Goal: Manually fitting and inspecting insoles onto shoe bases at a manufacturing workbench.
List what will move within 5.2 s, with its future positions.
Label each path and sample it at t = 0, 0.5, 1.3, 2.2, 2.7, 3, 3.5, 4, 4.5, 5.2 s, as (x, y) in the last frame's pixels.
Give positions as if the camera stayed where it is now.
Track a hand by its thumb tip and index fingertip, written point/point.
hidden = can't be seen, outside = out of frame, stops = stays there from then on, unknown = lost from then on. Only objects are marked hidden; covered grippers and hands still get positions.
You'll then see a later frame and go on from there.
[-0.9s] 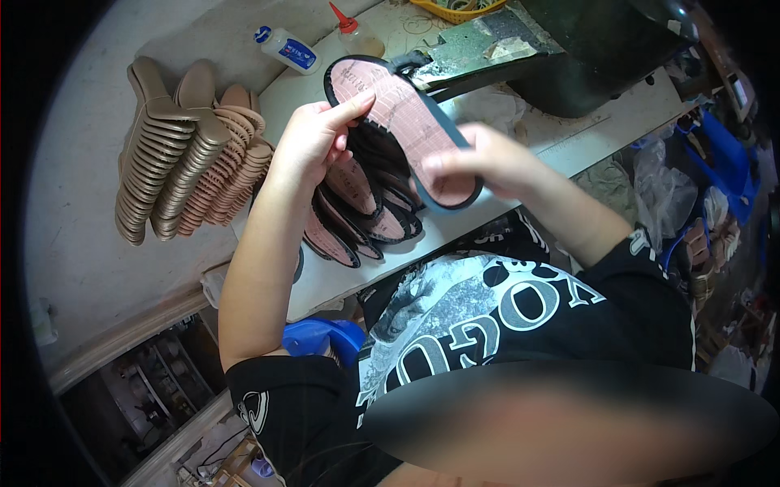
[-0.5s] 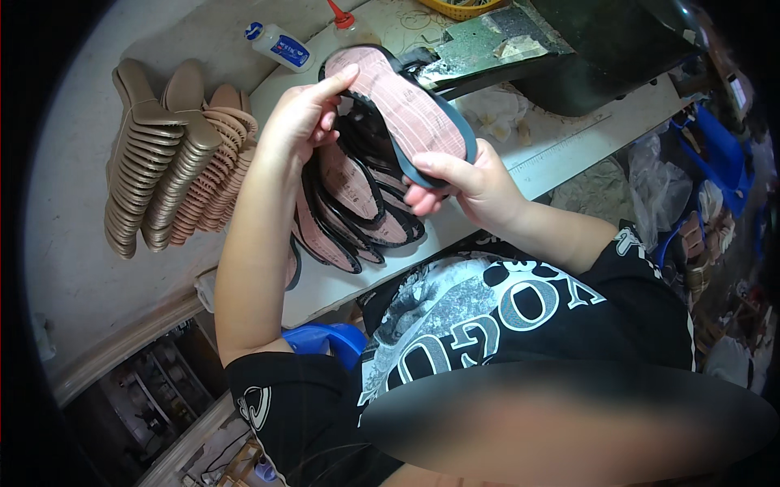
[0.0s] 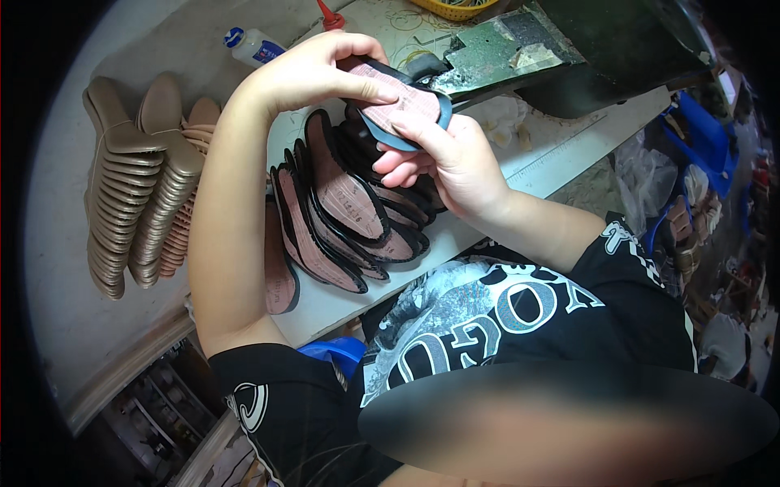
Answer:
pink insole with dark edging: (392, 103) (372, 111) (466, 165) (340, 246) (366, 236) (334, 195) stops
pink insole with dark edging: (279, 262) (279, 262) (279, 262) (279, 262) (279, 262) (279, 262) (271, 271) (304, 298) (390, 267) (366, 197)
left hand: (380, 93)/(384, 61) (384, 100)/(357, 107) (410, 106)/(383, 161) (290, 235)/(260, 190) (253, 287)/(227, 268) (291, 258)/(260, 261) (287, 269)/(272, 273) (311, 308)/(300, 299) (382, 240)/(379, 207) (363, 137)/(341, 121)
right hand: (405, 119)/(383, 132) (412, 100)/(388, 128) (458, 134)/(444, 145) (405, 279)/(394, 272) (408, 261)/(395, 251) (356, 241)/(345, 185) (425, 238)/(414, 220) (394, 280)/(367, 252) (440, 253)/(403, 249) (436, 241)/(416, 225)

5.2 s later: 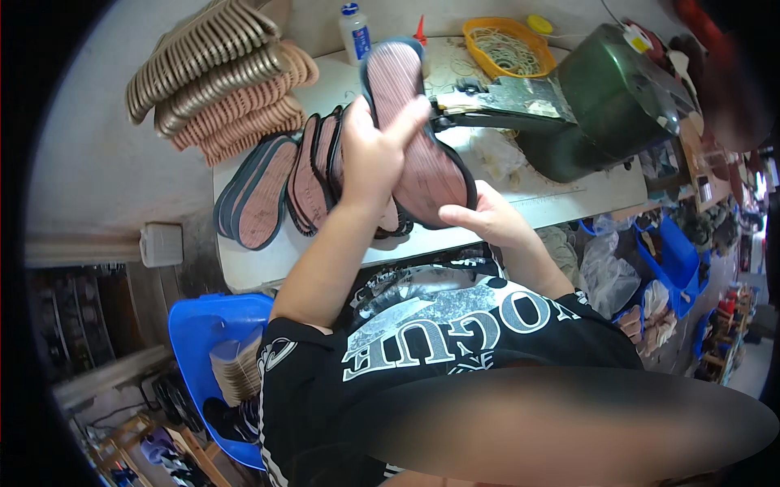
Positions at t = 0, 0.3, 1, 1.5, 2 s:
pink insole with dark edging: (414, 140) (446, 127) (441, 107) (426, 91) (404, 109)
left hand: (427, 106)/(411, 94) (435, 79)/(414, 89) (436, 80)/(425, 44) (431, 95)/(418, 87) (430, 97)/(412, 94)
right hand: (442, 208)/(426, 197) (459, 171)/(438, 170) (453, 124)/(432, 122) (459, 107)/(436, 108) (461, 103)/(440, 113)

